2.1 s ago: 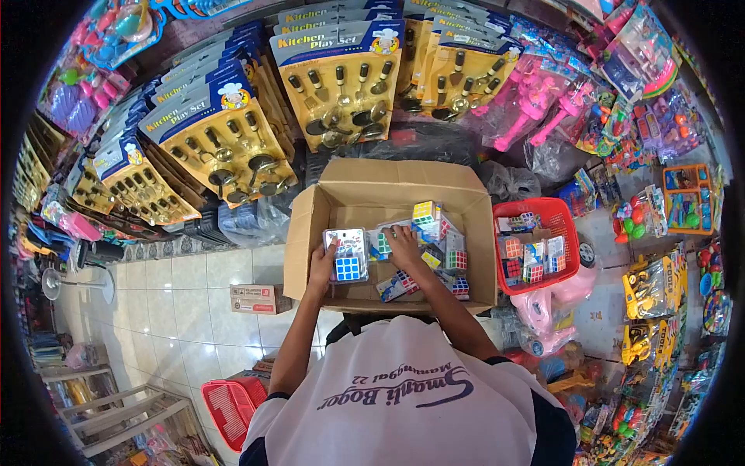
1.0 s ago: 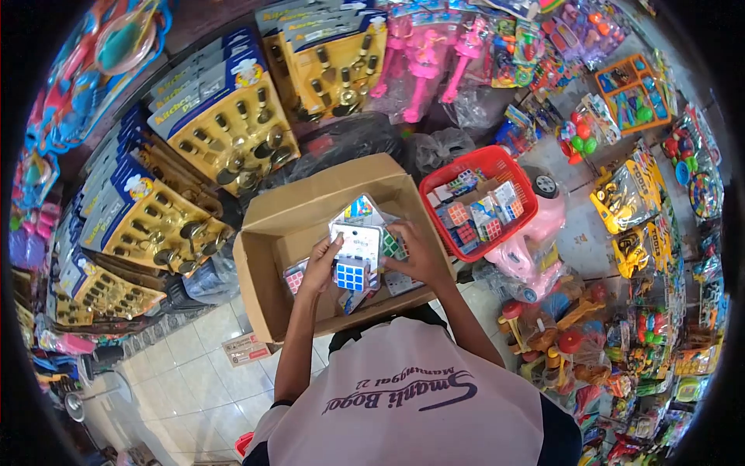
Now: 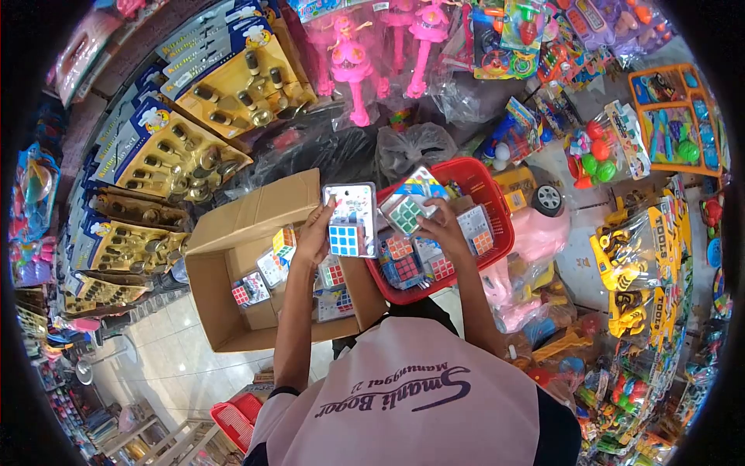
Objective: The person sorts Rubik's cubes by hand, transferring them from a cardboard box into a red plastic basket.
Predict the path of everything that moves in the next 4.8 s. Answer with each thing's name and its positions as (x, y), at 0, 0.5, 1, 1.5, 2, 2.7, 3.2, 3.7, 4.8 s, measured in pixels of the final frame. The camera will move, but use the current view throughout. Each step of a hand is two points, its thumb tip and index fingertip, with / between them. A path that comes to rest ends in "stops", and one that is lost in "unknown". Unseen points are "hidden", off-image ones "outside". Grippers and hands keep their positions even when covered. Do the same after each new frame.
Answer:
packaged cube with blue face and white card: (350, 220) (353, 210) (355, 207) (400, 188) (447, 188) (446, 193) (441, 202) stops
packaged cube with green face and blue-striped card: (412, 200) (405, 216) (403, 214) (405, 210) stops
left hand: (331, 200)/(342, 202) (332, 195)/(345, 198) (334, 195)/(343, 194) (381, 176)/(390, 176) (393, 221)/(390, 204) (399, 223)/(404, 209) (394, 232)/(393, 215) (394, 218)/(398, 203) (387, 226)/(395, 210)
right hand: (419, 219)/(425, 206) (406, 216)/(404, 216) (406, 220)/(407, 210) (406, 202)/(414, 178) (455, 193)/(456, 186) (454, 198)/(456, 190) (447, 208)/(453, 198) stops

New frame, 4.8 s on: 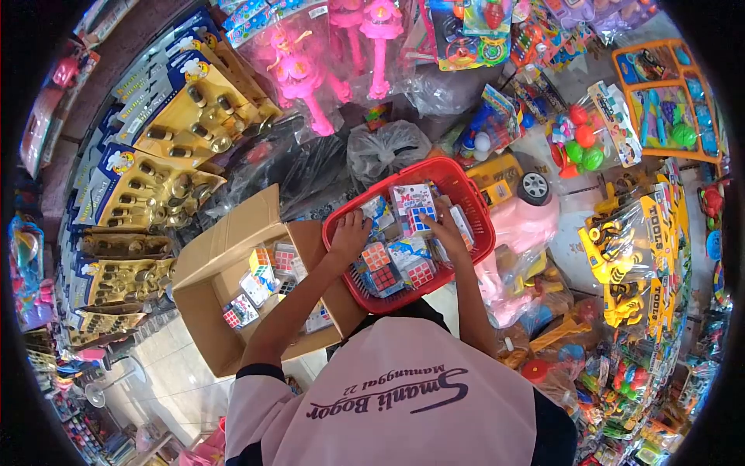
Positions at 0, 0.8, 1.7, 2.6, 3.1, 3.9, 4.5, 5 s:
packaged cube with blue face and white card: (414, 209) (412, 195) (406, 195) (375, 220) (369, 220) (366, 222) stops
left hand: (360, 237)/(367, 221) (358, 249)/(366, 227) (365, 243)/(366, 218) (352, 225)/(345, 209) (356, 243)/(353, 222) (357, 252)/(359, 224) (357, 252)/(361, 226) (352, 251)/(358, 236)
right hand: (421, 216)/(429, 202) (418, 205)/(427, 190) (428, 191)/(428, 183) (380, 229)/(385, 201) (371, 226)/(378, 199) (382, 228)/(386, 210) (383, 257)/(376, 243) (382, 242)/(386, 223)

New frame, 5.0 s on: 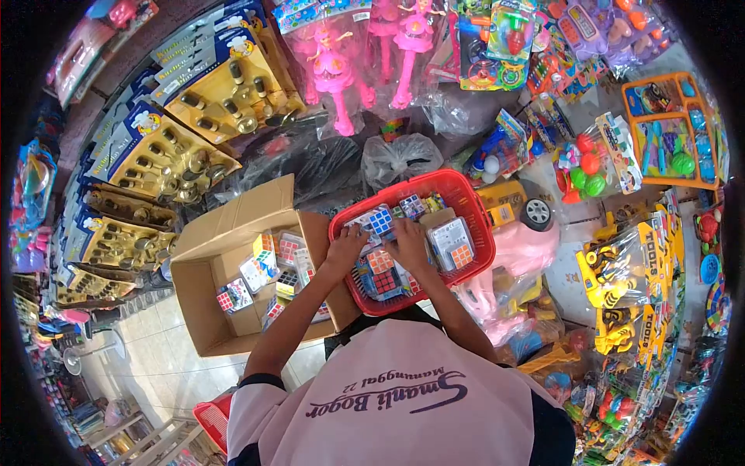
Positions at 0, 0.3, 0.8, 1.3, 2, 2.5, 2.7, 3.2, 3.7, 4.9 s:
packaged cube with yellow face and blue-striped card: (264, 253) (264, 253) (264, 253) (264, 253) (264, 253) (264, 253) (264, 253) (259, 272) (241, 313) (237, 307)
packaged multicolored cube with blue-striped card: (286, 284) (286, 284) (286, 284) (286, 284) (286, 284) (286, 284) (286, 284) (286, 284) (286, 284) (258, 308)
left hand: (356, 248)/(364, 234) (357, 249)/(361, 239) (365, 259)/(367, 245) (335, 374)/(341, 372) (298, 381)/(299, 376) (219, 356)/(223, 348) (231, 314)/(230, 303) (229, 284)/(221, 266) (231, 303)/(239, 303) (220, 292)/(232, 296)
right hand: (387, 242)/(393, 223) (385, 241)/(391, 220) (394, 242)/(399, 228) (387, 344)/(387, 341) (331, 374)/(335, 365) (256, 346)/(259, 343) (263, 291)/(267, 276) (273, 277)/(276, 267) (238, 293)/(243, 292) (257, 303)/(259, 287)

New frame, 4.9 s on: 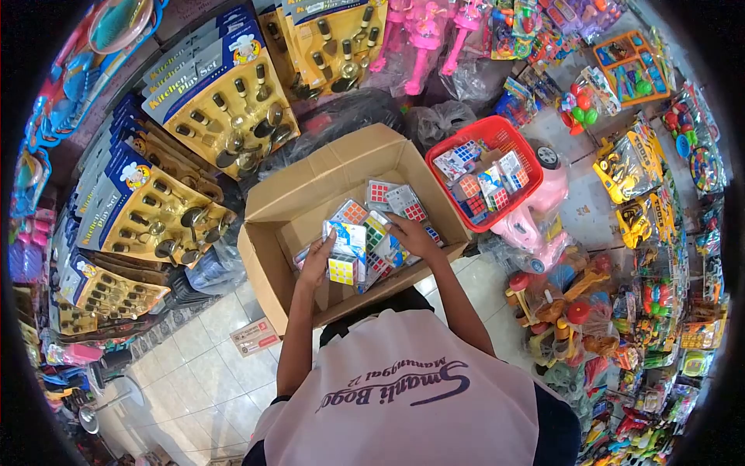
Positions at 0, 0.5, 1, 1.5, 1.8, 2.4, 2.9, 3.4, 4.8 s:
packaged cube with yellow face and blue-striped card: (345, 254) (361, 263) (394, 225) (469, 180) (470, 156) (460, 148) (444, 156) (443, 159) (478, 142)
packaged multicolored cube with blue-striped card: (383, 239) (391, 250) (442, 189) (495, 141) (500, 125) (502, 125) (480, 148) (480, 143) hidden
left hand: (332, 234)/(343, 239) (348, 241)/(357, 243) (386, 194)/(396, 190) (470, 147)/(471, 149) (473, 129)/(477, 134) (464, 121)/(469, 129) (447, 132)/(452, 135) (446, 136)/(453, 140) (480, 131)/(476, 130)
right hand: (387, 230)/(382, 215) (382, 241)/(387, 239) (468, 224)/(447, 187) (504, 150)/(496, 143) (514, 142)/(503, 132) (513, 126)/(508, 123) (480, 140)/(488, 141) (477, 150)/(484, 134) (506, 132)/(502, 126)

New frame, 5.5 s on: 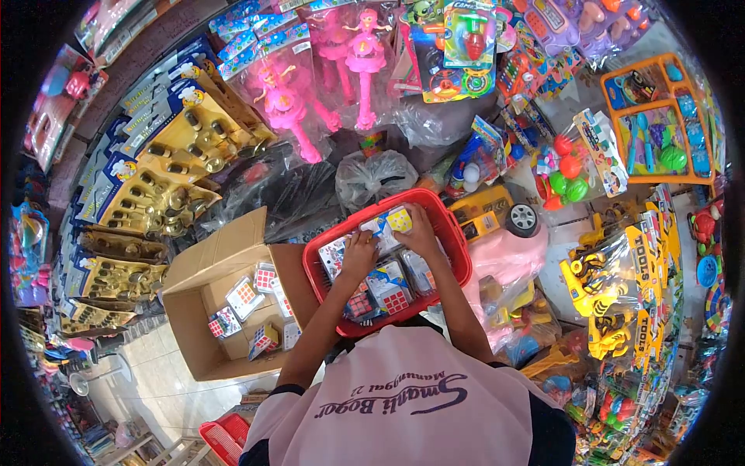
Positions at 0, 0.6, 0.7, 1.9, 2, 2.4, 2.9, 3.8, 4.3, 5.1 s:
packaged cube with red face and white card: hidden hidden hidden (289, 296) (289, 296) (289, 296) (289, 296) (278, 303) (255, 317) (232, 318)
packaged cube with blue, red and green faces: (301, 330) (301, 330) (301, 330) (301, 330) (301, 330) (301, 330) (301, 330) (301, 330) (301, 330) (272, 327)
left hand: (375, 253)/(377, 240) (375, 259)/(376, 245) (375, 263)/(375, 250) (324, 383)/(325, 381) (317, 386)/(320, 385) (292, 404)/(292, 396) (252, 350)/(252, 340) (269, 314)/(271, 301) (237, 323)/(243, 308) (215, 323)/(225, 314)
right hand: (395, 232)/(405, 204) (413, 234)/(419, 219) (415, 239)/(422, 223) (369, 359)/(376, 354) (364, 362)/(371, 357) (342, 392)/(350, 384) (283, 358)/(288, 348) (273, 326)/(283, 306) (264, 339)/(270, 326) (271, 338)/(280, 322)

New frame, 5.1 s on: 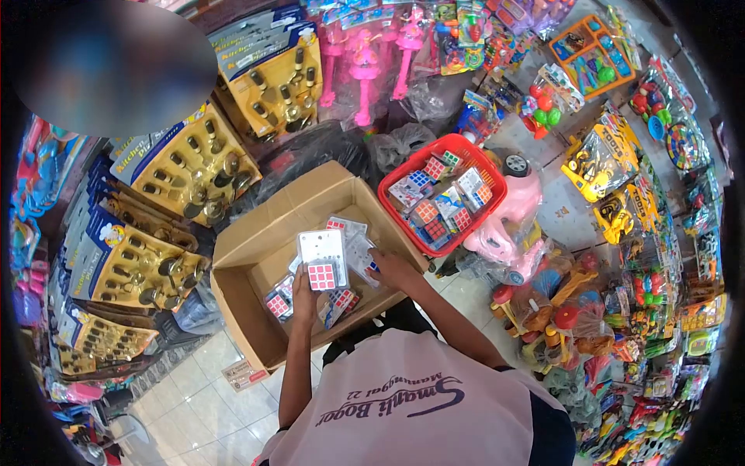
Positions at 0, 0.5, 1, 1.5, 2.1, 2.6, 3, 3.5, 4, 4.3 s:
packaged cube with red face and white card: (322, 260) (383, 217) (449, 156) (457, 147) (452, 154) (447, 159) stops
packaged cube with blue, red and green faces: (365, 261) (427, 229) (480, 182) (481, 171) (486, 163) (485, 147) (465, 145) (466, 144) (460, 152) (459, 156)
left hand: (304, 268)/(310, 261) (361, 222)/(370, 217) (450, 161)/(438, 157) (456, 150)/(447, 139) (451, 166)/(450, 153) (445, 173)/(444, 159) stops
right hand: (369, 272)/(373, 253) (445, 230)/(433, 225) (492, 180)/(480, 181) (493, 170)/(487, 170) (496, 160)/(489, 161) (493, 140)/(483, 146) (466, 136)/(471, 144) (467, 153)/(472, 140) (465, 158)/(466, 149) (465, 160)/(465, 155)

